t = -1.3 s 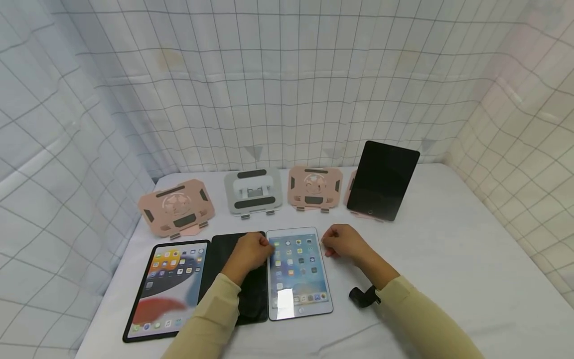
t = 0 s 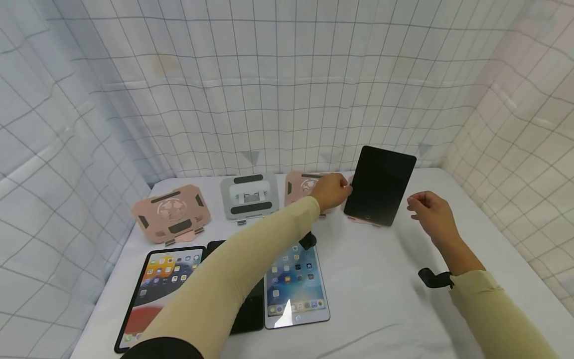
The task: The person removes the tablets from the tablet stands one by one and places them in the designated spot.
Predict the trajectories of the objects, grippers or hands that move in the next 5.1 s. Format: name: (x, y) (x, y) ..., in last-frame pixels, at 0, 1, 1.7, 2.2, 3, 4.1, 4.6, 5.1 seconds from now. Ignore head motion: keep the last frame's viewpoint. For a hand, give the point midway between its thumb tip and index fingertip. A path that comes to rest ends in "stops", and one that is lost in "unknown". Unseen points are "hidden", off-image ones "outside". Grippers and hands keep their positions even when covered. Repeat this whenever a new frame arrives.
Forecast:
black tablet with dark screen: (380, 185) (380, 186) (382, 187) (383, 188) (373, 212) (364, 254) (356, 263) (351, 266)
left hand: (339, 187) (348, 167) (348, 169) (348, 172) (336, 194) (324, 233) (315, 242) (310, 248)
right hand: (400, 198) (399, 179) (401, 183) (403, 183) (392, 202) (379, 232) (367, 238) (360, 241)

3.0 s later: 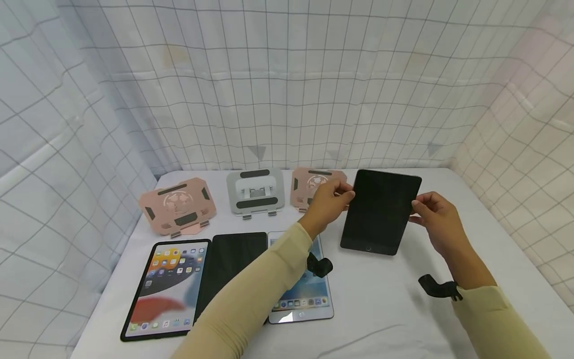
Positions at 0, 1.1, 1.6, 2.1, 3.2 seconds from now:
black tablet with dark screen: (380, 211) (370, 253) (362, 262) (356, 265) (356, 267)
left hand: (343, 193) (331, 231) (321, 240) (315, 246) (307, 250)
right hand: (401, 202) (386, 232) (373, 238) (366, 240) (363, 245)

